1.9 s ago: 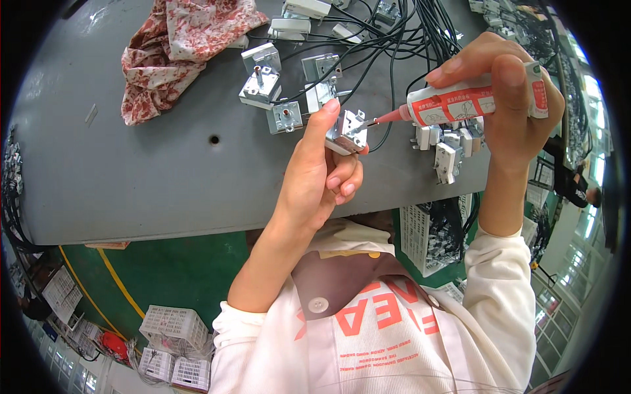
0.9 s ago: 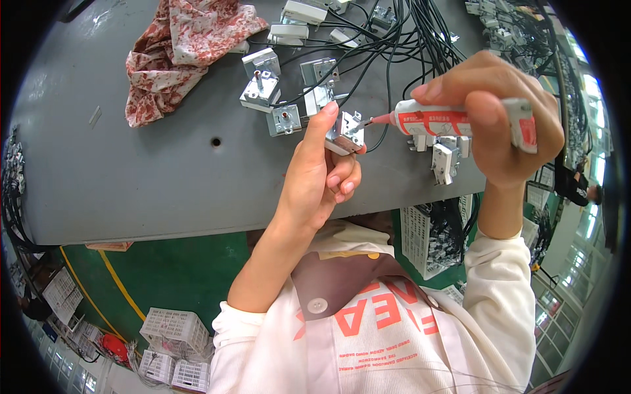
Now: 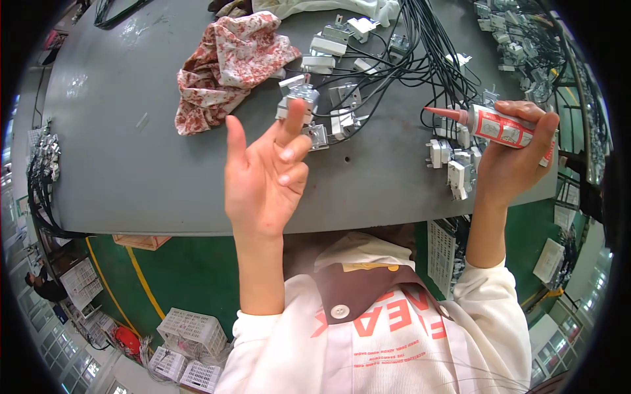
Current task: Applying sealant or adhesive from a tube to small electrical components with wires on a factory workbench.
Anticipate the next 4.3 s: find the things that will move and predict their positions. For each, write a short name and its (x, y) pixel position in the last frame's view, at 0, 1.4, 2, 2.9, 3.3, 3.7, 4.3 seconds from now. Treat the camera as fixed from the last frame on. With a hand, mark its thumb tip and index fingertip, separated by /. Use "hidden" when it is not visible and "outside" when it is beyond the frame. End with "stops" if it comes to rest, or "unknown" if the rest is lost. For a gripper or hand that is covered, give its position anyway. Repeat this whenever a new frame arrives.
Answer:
red and white sealant tube: (496, 126) (473, 136) (512, 137) (506, 126) (478, 75) (453, 69) (443, 66)
red-stained white rag: (229, 67) (220, 81) (216, 120) stops
wired metal and white component: (299, 100) (310, 120) stops
wired metal and white component: hidden hidden (456, 173) (383, 154) (362, 137) stops
left hand: (227, 115)/(297, 103) (199, 112)/(193, 104) (417, 178)/(428, 142) (369, 168)/(367, 126) (324, 124)/(366, 125) (325, 120)/(364, 137) (327, 118)/(365, 140)
right hand: (554, 125)/(517, 110) (526, 115)/(496, 115) (552, 122)/(531, 117) (549, 100)/(526, 105) (528, 18)/(491, 40) outside/(458, 31) outside/(440, 30)

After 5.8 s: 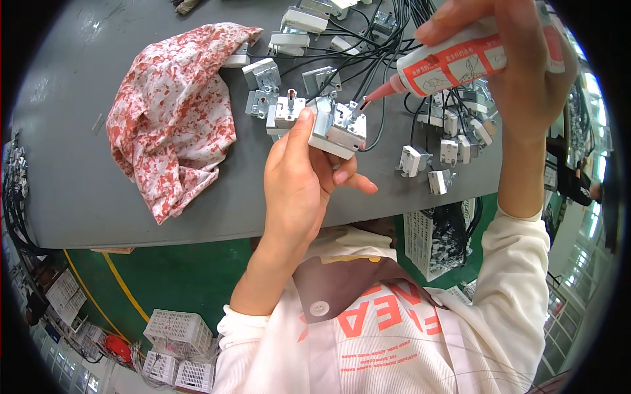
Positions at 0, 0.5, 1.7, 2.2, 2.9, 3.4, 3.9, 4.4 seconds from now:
red and white sealant tube: (461, 61) (441, 103) (525, 143) (504, 117) (489, 96) (488, 90) (494, 91) (505, 104)
wired metal and white component: (338, 128) (338, 123) (269, 55) stops
wired metal and white component: (413, 162) (413, 162) (417, 165) (369, 136) (372, 135) (377, 136) (380, 136) (386, 136)
left hand: (305, 106)/(354, 128) (302, 106)/(355, 120) (416, 182)/(428, 155) (333, 116)/(382, 134) (337, 111)/(385, 135) (341, 110)/(390, 136) stops
right hand: outside/(455, 35) (482, 238)/(462, 103) (560, 142)/(544, 131) (583, 140)/(525, 86) (560, 70)/(495, 67) (539, 43)/(486, 60) (534, 44)/(483, 62) (545, 82)/(490, 58)

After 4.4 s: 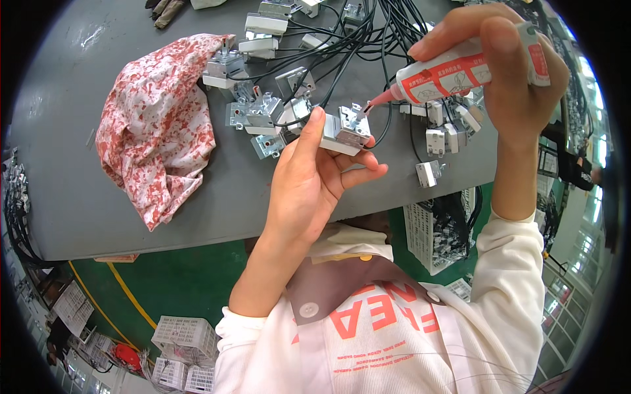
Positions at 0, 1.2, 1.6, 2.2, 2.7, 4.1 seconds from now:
red and white sealant tube: (456, 75) (511, 100) (515, 126) (468, 115) (465, 106) (465, 99)
wired metal and white component: (346, 131) (219, 82) stops
wired metal and white component: (428, 173) (428, 173) (420, 177) (359, 149) (362, 147) (366, 148)
left hand: (301, 110)/(356, 131) (333, 166)/(314, 157) (414, 187)/(418, 164) (328, 135)/(357, 132) (334, 132)/(360, 129) (342, 135)/(363, 130)
right hand: (495, 38)/(435, 29) (552, 98)/(529, 81) (553, 117)/(533, 106) (537, 94)/(487, 83) (527, 78)/(481, 73) (514, 55)/(469, 66)

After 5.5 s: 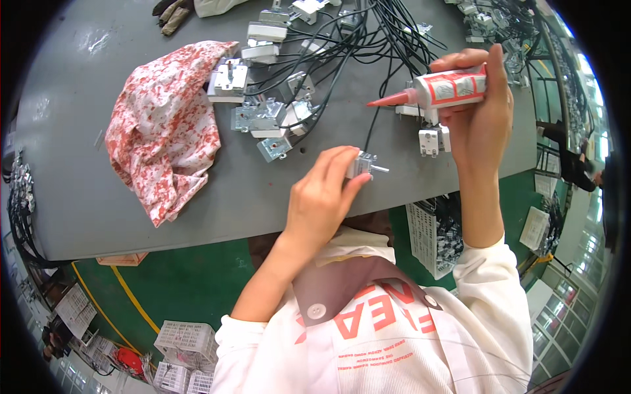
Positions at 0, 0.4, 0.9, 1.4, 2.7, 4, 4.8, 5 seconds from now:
red and white sealant tube: (446, 89) (285, 96) (162, 149) (332, 6) (465, 149) (454, 73) (445, 70) (446, 69)
red-stained white rag: (163, 130) (163, 130) (158, 110) (174, 116) (162, 125) stops
wired metal and white component: (362, 165) (303, 156) stops
left hand: (362, 176)/(351, 153) (280, 194)/(233, 205) (177, 183)/(170, 174) (179, 179)/(150, 160) (395, 128)/(400, 93) (332, 78)/(365, 119) stops
right hand: (506, 57)/(460, 62) (317, 13)/(281, 52) (142, 158)/(170, 142) unknown

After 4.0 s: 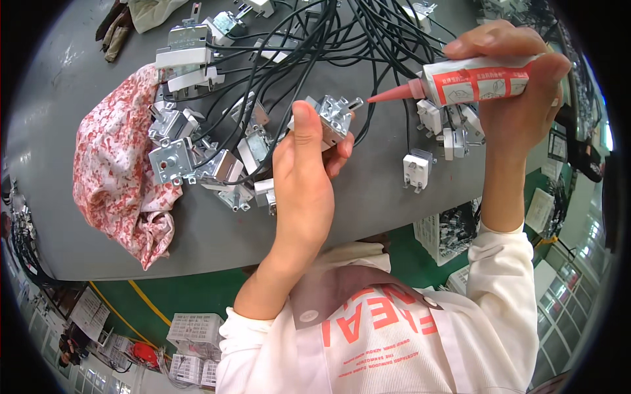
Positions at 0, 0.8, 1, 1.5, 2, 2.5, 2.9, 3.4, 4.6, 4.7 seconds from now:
red and white sealant tube: (471, 83) (459, 77) (461, 76) (460, 76) (459, 77) (458, 92) (413, 135) (516, 169) (508, 198) (508, 198)
wired metal and white component: (331, 120) (330, 121) (331, 121) (331, 119) (331, 119) (332, 120) (326, 120) (340, 137) (350, 146) (350, 146)
wired metal and white component: (417, 170) (417, 170) (417, 170) (417, 170) (417, 170) (417, 170) (417, 170) (417, 170) (369, 180) (370, 180)
left hand: (289, 99)/(345, 141) (292, 99)/(346, 141) (296, 100)/(347, 143) (296, 98)/(344, 142) (297, 97)/(345, 142) (297, 98)/(344, 143) (300, 102)/(344, 138) (363, 163)/(312, 119) (321, 149)/(374, 149) (323, 148)/(376, 149)
right hand: (575, 94)/(485, 47) (554, 66)/(470, 48) (553, 56)/(472, 46) (549, 49)/(469, 45) (551, 48)/(469, 45) (553, 73)/(469, 54) (427, 226)/(452, 132) (557, 171)/(532, 160) (581, 246)/(528, 182) (581, 246)/(528, 181)

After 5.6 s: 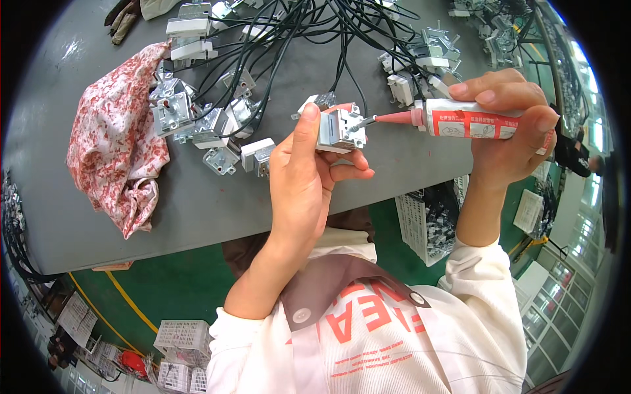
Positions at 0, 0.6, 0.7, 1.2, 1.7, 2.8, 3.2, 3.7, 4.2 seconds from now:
red and white sealant tube: (465, 119) (470, 108) (465, 104) (468, 98) (470, 102) (502, 139) (494, 144) (498, 149) (513, 113)
wired metal and white component: (341, 130) (345, 128) (342, 128) (344, 128) (347, 127) (242, 122) (261, 144) stops
wired metal and white component: (429, 114) (429, 114) (429, 114) (429, 114) (429, 114) (429, 114) (429, 114) (424, 137) (346, 121)
left hand: (302, 104)/(351, 113) (306, 102)/(355, 117) (306, 102)/(355, 117) (307, 101)/(357, 119) (308, 101)/(357, 120) (267, 138)/(203, 122) (361, 174)/(364, 172) (416, 151)/(416, 112) (294, 91)/(352, 106)
right hand: (561, 130)/(478, 95) (550, 98)/(480, 81) (545, 81)/(476, 74) (530, 65)/(475, 64) (526, 78)/(472, 70) (540, 135)/(516, 129) (520, 136)/(506, 136) (533, 143)/(513, 140) (591, 122)/(538, 98)

